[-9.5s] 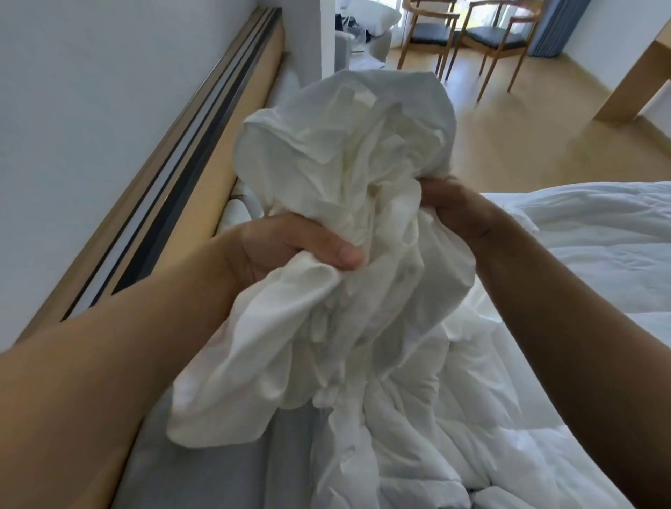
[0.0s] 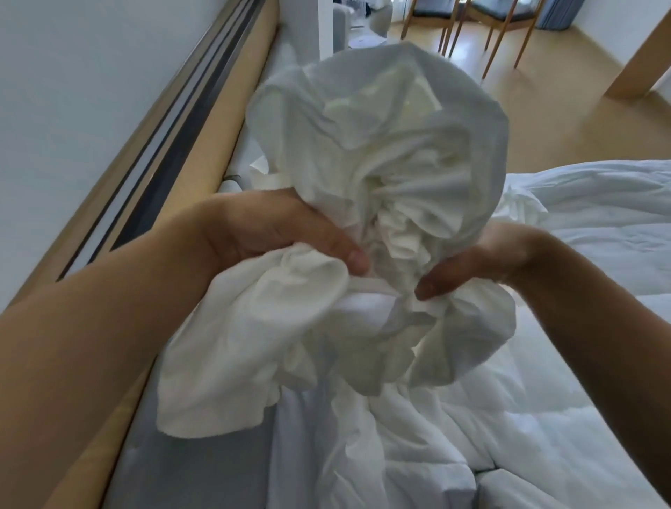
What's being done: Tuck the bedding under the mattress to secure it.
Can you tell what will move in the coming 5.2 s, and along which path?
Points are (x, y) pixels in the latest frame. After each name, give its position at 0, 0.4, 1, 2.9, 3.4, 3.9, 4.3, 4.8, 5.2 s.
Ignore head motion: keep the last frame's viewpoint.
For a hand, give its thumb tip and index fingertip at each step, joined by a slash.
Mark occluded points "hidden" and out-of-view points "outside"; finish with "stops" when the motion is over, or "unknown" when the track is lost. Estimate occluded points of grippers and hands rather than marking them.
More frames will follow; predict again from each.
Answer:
white duvet cover: (367, 231) (393, 256) (426, 286) hidden (345, 429) (360, 420) (344, 433) (324, 433) (313, 460)
white quilted duvet: (535, 383) (535, 383) (535, 383) (477, 445) (497, 441) (506, 426) (498, 438) (464, 401) (467, 467)

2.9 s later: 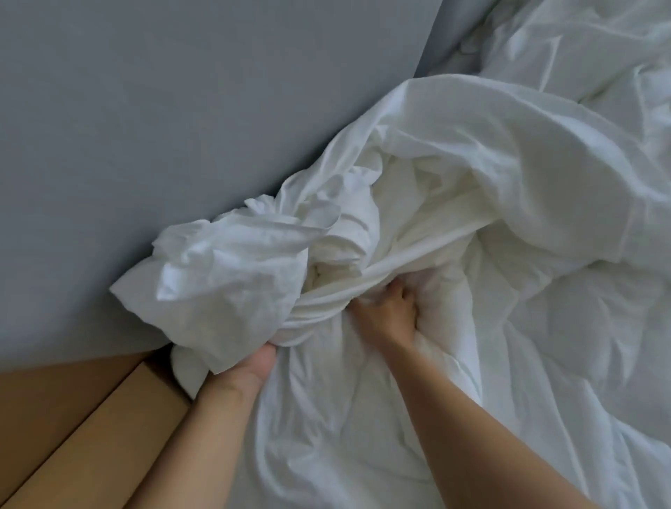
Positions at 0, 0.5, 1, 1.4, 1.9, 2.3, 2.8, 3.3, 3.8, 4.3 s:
white duvet cover: hidden (405, 231) (427, 240) (394, 241) (367, 232) (338, 246) (352, 251) (344, 271) (329, 263) (320, 273)
white quilted duvet: (535, 378) (552, 396) (593, 390) (577, 391) (560, 327) (556, 371) (558, 419) (529, 431) (540, 462) (499, 485)
right hand: (343, 299)/(386, 288) (470, 361)/(470, 373) (429, 310)/(482, 271) (638, 319)/(622, 327) (425, 281)/(428, 250) (351, 336)/(372, 315) (428, 295)/(445, 294) (300, 456)/(306, 410) (434, 406)/(429, 392) (320, 379)/(315, 363)

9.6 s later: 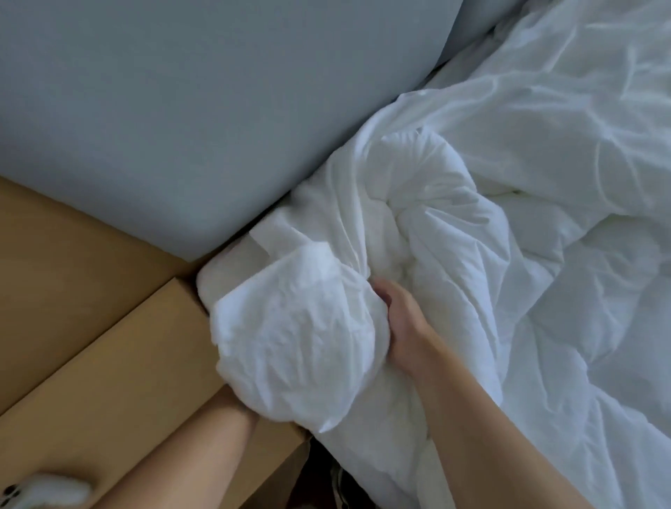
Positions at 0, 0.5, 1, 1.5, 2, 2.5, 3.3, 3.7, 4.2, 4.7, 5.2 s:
white duvet cover: (341, 236) (593, 136) (557, 148) (498, 130) (454, 80) (566, 150) outside outside outside outside outside
white quilted duvet: (545, 346) outside outside outside outside outside hidden hidden hidden hidden hidden
right hand: (362, 281)/(347, 305) (420, 261)/(463, 299) outside (431, 148)/(448, 184) outside (547, 231)/(497, 278) outside outside outside outside outside

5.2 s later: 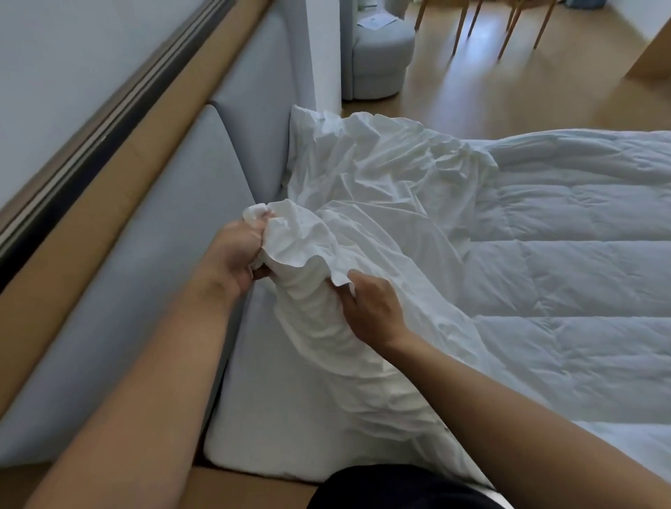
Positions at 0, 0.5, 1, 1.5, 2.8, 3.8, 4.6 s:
white duvet cover: (372, 257) (368, 254) (364, 257) (364, 255) (370, 242) (371, 249) (379, 244)
white quilted duvet: (571, 310) (570, 296) (547, 293) (547, 290) (562, 283) (571, 290) (581, 284)
left hand: (278, 218)/(283, 221) (292, 230)/(293, 238) (308, 257)/(302, 250) (307, 280)/(303, 275) (306, 285)/(301, 322) (329, 339)/(336, 320) (330, 306)/(335, 299)
right hand: (331, 274)/(353, 297) (351, 287)/(358, 299) (306, 291)/(302, 295) (328, 273)/(314, 298) (377, 272)/(371, 272) (385, 262)/(379, 264) (359, 280)/(361, 282)

